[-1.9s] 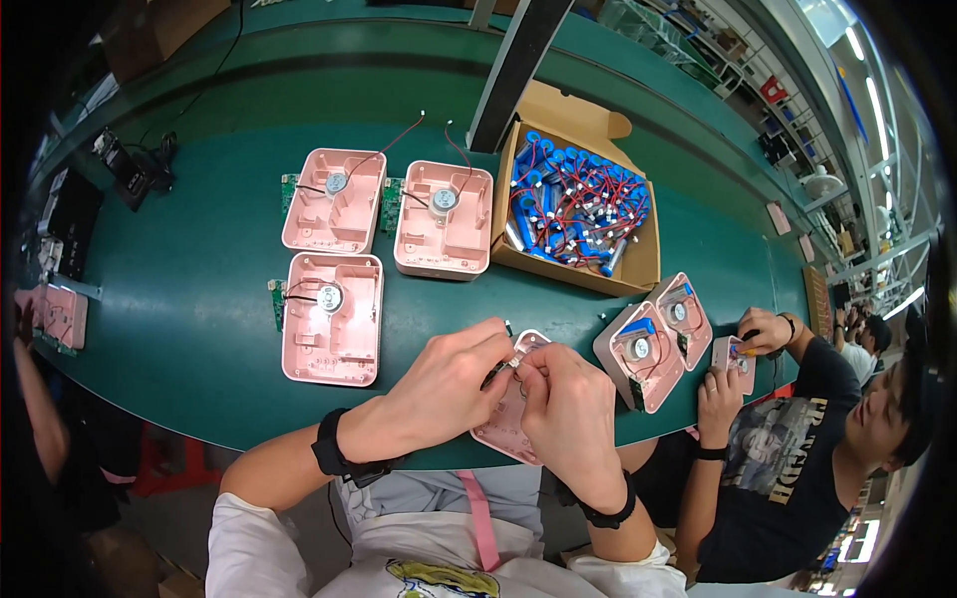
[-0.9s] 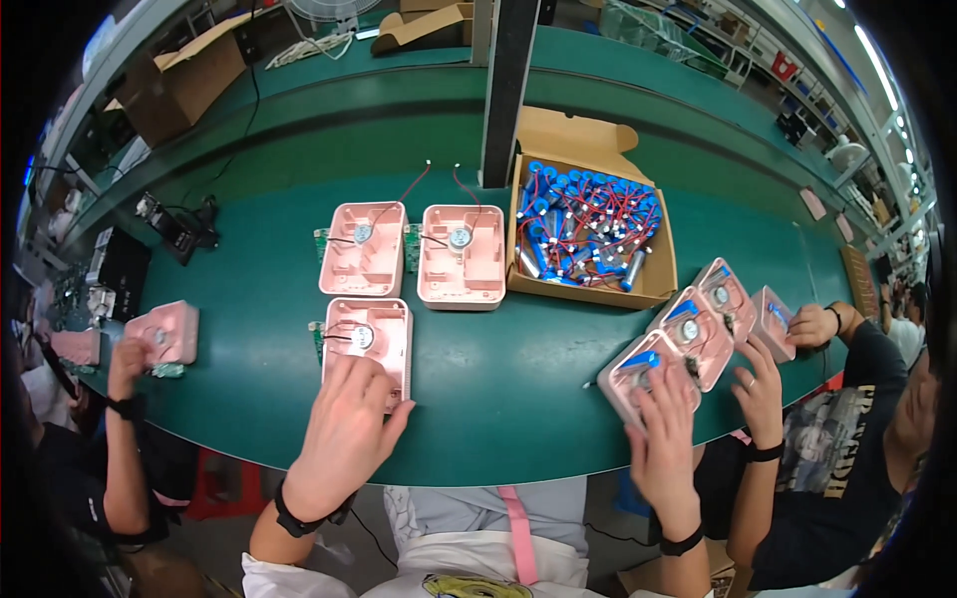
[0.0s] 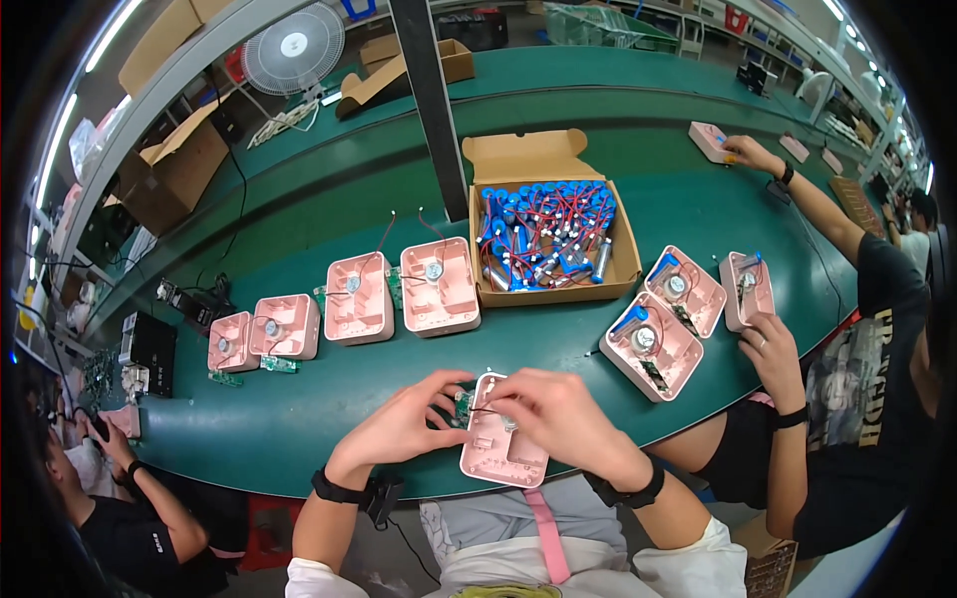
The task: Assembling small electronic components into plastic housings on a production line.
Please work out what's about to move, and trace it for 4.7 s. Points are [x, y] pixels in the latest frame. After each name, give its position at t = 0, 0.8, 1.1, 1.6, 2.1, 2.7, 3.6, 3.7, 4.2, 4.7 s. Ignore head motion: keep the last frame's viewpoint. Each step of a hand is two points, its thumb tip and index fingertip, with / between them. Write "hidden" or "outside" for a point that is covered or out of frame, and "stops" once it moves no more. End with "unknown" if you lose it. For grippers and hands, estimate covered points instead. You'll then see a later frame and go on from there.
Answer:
pink plastic housing with speaker and circuit board: [507, 431] [541, 414] [535, 416] [528, 416] [525, 415] [536, 414] [534, 414] [533, 414] [536, 412] [520, 416]
blue battery with wire lead: hidden hidden hidden hidden hidden hidden [516, 271] [511, 313] [534, 364] [520, 371]
left hand: [470, 434]/[466, 388] [511, 409]/[503, 393] [511, 405]/[501, 392] [510, 402]/[501, 389] [509, 401]/[503, 390] [512, 398]/[504, 384] [515, 414]/[512, 392] [515, 416]/[512, 393] [514, 419]/[507, 396] [514, 403]/[502, 389]
right hand: [502, 406]/[496, 392] [541, 379]/[546, 377] [522, 391]/[529, 387] [524, 392]/[529, 389] [524, 391]/[526, 387] [544, 277]/[552, 268] [537, 218]/[536, 214] [537, 251]/[531, 247] [578, 308]/[575, 304] [530, 391]/[527, 385]

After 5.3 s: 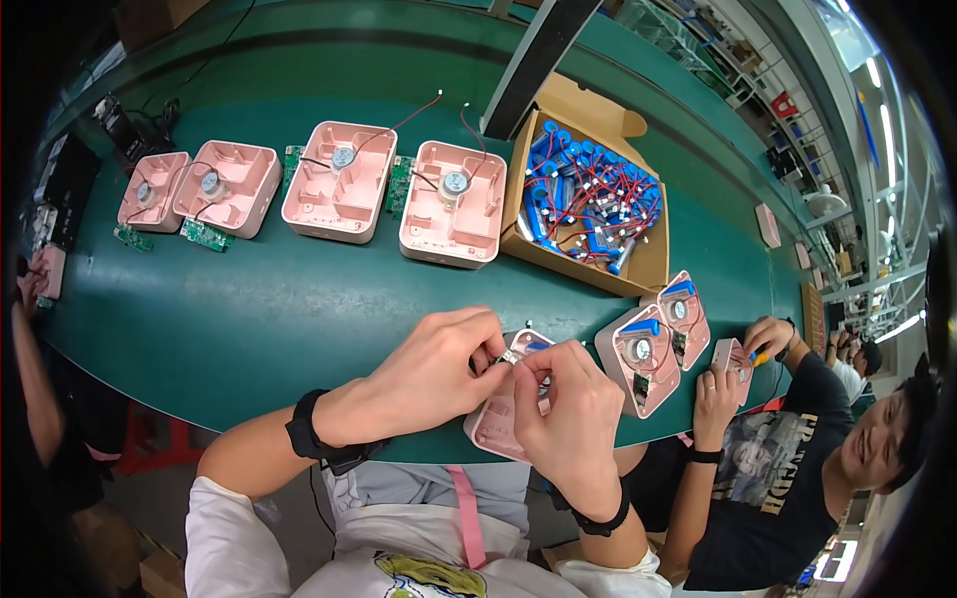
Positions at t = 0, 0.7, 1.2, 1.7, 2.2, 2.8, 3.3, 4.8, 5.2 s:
pink plastic housing with speaker and circuit board: [511, 398] [511, 399] [511, 396] [539, 386] [620, 369] [644, 366] stops
pink plastic housing with speaker and circuit board: [453, 203] [453, 203] [453, 203] [453, 203] [452, 222] [489, 398] [508, 397] [496, 390] [495, 391]
blue battery with wire lead: [537, 347] [537, 346] [534, 343] [550, 350] [615, 352] [646, 340] stops
left hand: [500, 367]/[491, 354] [498, 365]/[491, 354] [496, 371]/[491, 359] [497, 400]/[505, 384] [426, 284]/[433, 274] [439, 392]/[441, 344] [476, 369]/[466, 343] [479, 362]/[478, 338] [482, 366]/[481, 346]
right hand: [522, 368]/[533, 373] [521, 370]/[532, 375] [523, 364]/[530, 371] [496, 434]/[527, 386] [603, 418]/[614, 390] [520, 349]/[550, 305] [571, 342]/[563, 330] [508, 352]/[515, 349] [508, 352]/[515, 353]

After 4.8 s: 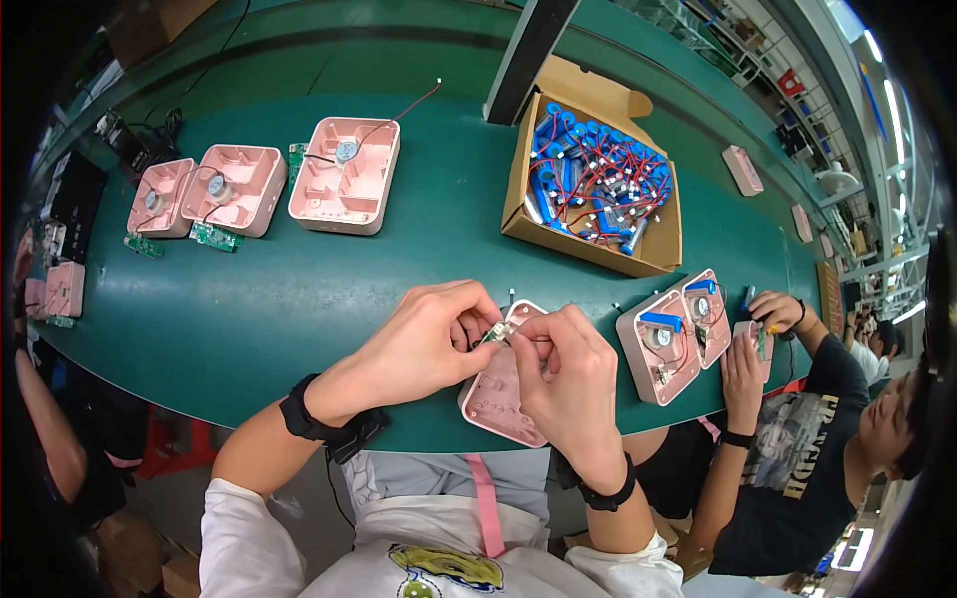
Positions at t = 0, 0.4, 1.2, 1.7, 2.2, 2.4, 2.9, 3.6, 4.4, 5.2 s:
pink plastic housing with speaker and circuit board: [510, 377] [509, 378] [523, 377] [521, 379] [523, 381] [517, 383] [508, 384] [512, 385] [540, 383] [645, 346]
blue battery with wire lead: hidden hidden hidden [532, 306] [552, 334] [530, 325] [550, 335] [574, 347] [561, 339] [642, 322]
left hand: [492, 349]/[490, 325] [495, 352]/[492, 332] [492, 343]/[487, 325] [487, 352]/[498, 334] [487, 355]/[494, 337] [497, 348]/[492, 326] [500, 345]/[484, 326] [489, 346]/[489, 335] [474, 350]/[485, 347] [292, 206]/[276, 164]
right hand: [520, 337]/[528, 333] [520, 337]/[527, 338] [578, 192]/[572, 179] [629, 271]/[637, 241] [605, 311]/[607, 295] [541, 346]/[543, 333] [524, 339]/[528, 336] [510, 341]/[516, 334] [476, 422]/[513, 370] [611, 381]/[623, 349]

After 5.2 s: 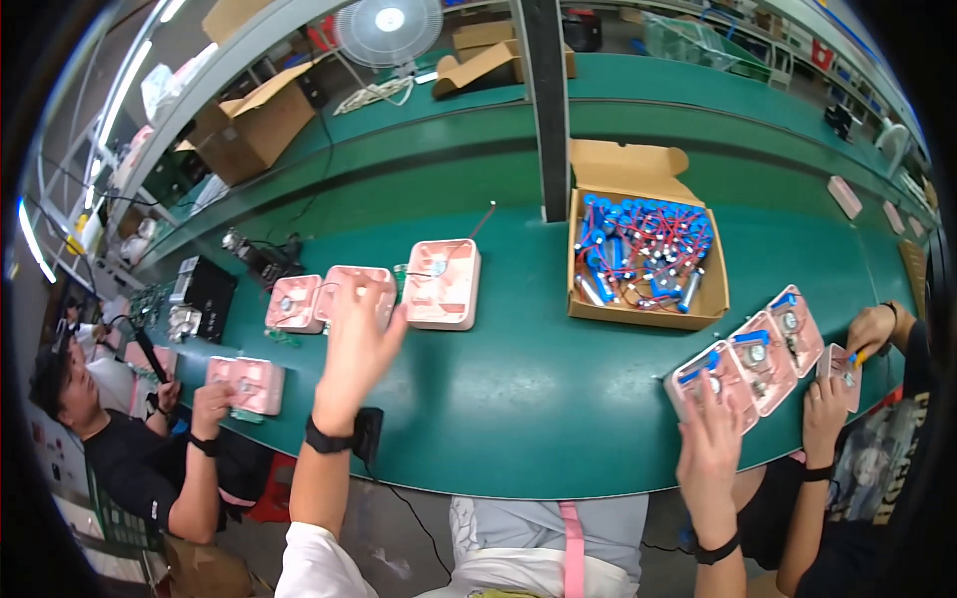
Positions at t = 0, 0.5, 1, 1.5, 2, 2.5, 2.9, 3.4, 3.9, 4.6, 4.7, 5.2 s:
pink plastic housing with speaker and circuit board: [712, 392] [738, 384] stops
pink plastic housing with speaker and circuit board: [441, 284] [441, 284] [528, 315] [574, 412] [581, 420] [607, 421] [610, 420] [605, 423] [607, 421] [609, 421] [607, 423] [616, 424]
pink plastic housing with speaker and circuit board: [356, 296] [370, 295] [426, 318] [459, 321] [488, 327] stops
pink plastic housing with speaker and circuit board: [295, 303] [295, 303] [359, 283] [392, 270] [426, 268] stops
blue battery with wire lead: [698, 369] [728, 357] stops
left hand: [402, 310]/[385, 280] [357, 305]/[328, 273] [403, 326]/[394, 271] [436, 333]/[430, 276] [485, 408]/[476, 387] [574, 413]/[561, 391] [582, 410]/[574, 395] [582, 404]/[579, 391] stops
right hand: [684, 430]/[688, 397] [639, 443]/[650, 394] [541, 396]/[525, 353] [566, 486]/[563, 467] [636, 344]/[634, 323] [674, 357]/[654, 353] [633, 398]/[629, 406] [599, 396]/[604, 397] [600, 396]/[605, 396] [602, 399]/[604, 399] [606, 392]/[607, 386] [647, 278]/[649, 273]

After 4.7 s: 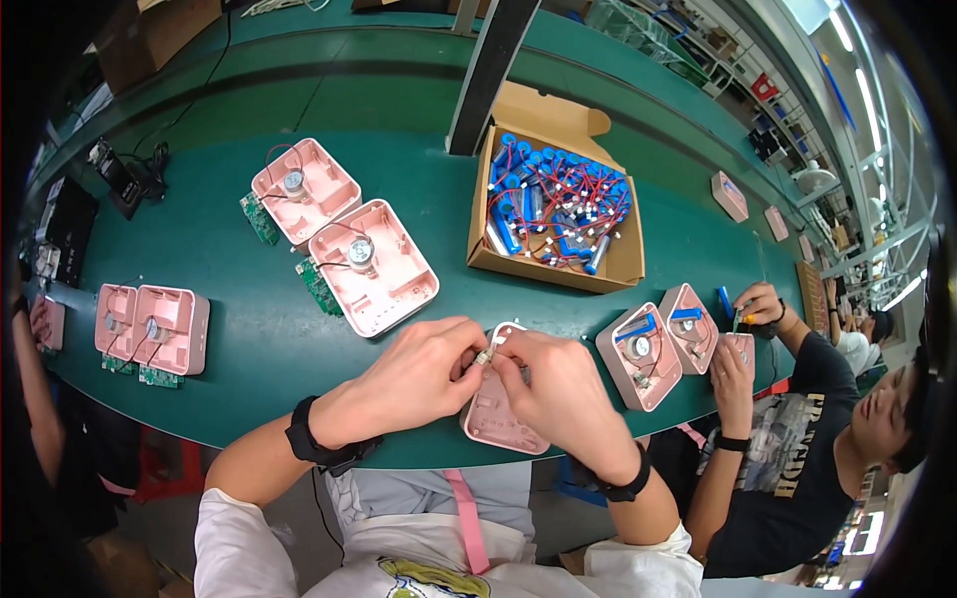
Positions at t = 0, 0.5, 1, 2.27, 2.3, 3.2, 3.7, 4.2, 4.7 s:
pink plastic housing with speaker and circuit board: [511, 389] [521, 390] [521, 390] [505, 393] [505, 394] [513, 387] [519, 384] [526, 385] [594, 381]
blue battery with wire lead: hidden hidden [548, 283] [518, 341] [518, 342] [516, 339] [524, 347] [505, 379] [584, 368]
left hand: [480, 369]/[480, 352] [487, 368]/[479, 350] [478, 384]/[488, 363] [487, 365]/[483, 351] [487, 365]/[483, 351] [481, 366]/[481, 360] [485, 395]/[490, 396] [456, 335]/[461, 337] [305, 239]/[302, 211]
right hand: [508, 353]/[508, 347] [562, 234]/[562, 229] [642, 236]/[620, 225] [509, 361]/[518, 358] [510, 362]/[518, 359] [504, 361]/[512, 363] [482, 445]/[509, 387] [506, 446]/[514, 424] [577, 423]/[588, 406]

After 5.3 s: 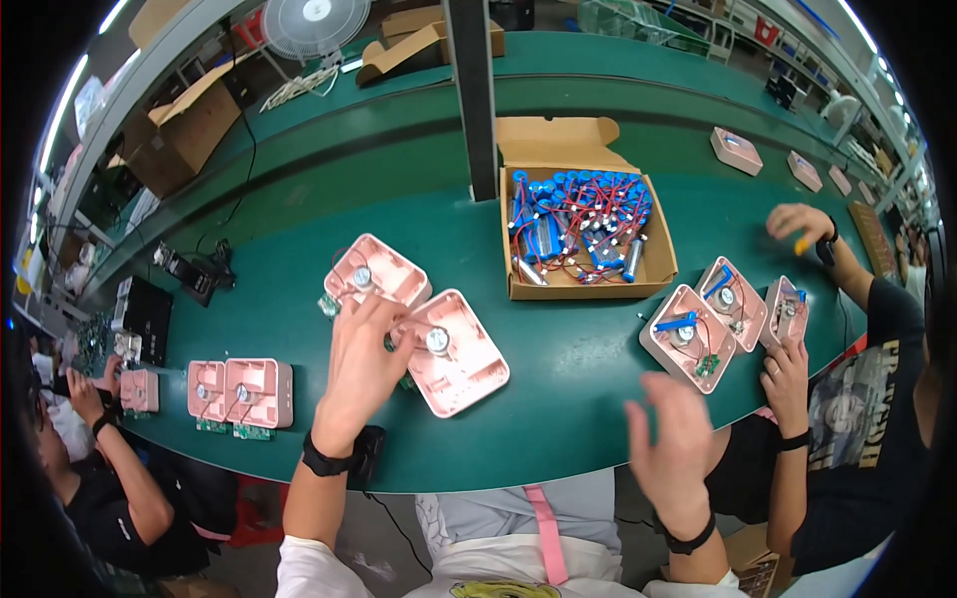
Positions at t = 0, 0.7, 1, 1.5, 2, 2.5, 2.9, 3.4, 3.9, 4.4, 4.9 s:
pink plastic housing with speaker and circuit board: [452, 351] [537, 408] [571, 438] [574, 409] stops
left hand: [404, 334]/[402, 310] [488, 412]/[472, 389] [534, 404]/[525, 379] [525, 390]/[517, 376] [525, 384]/[523, 363] [532, 387]/[525, 369] [535, 387]/[527, 374] [540, 388]/[528, 374] [538, 391]/[530, 378] [531, 386]/[526, 374] [533, 376]/[528, 362]
right hand: [643, 405]/[653, 378] [549, 411]/[553, 372] [561, 393]/[560, 374] [584, 382]/[580, 372] [593, 372]/[587, 365] [556, 377]/[563, 374] [557, 371]/[564, 368] [556, 376]/[560, 371] [556, 379]/[558, 375] [566, 366]/[568, 361] [588, 256]/[591, 252]

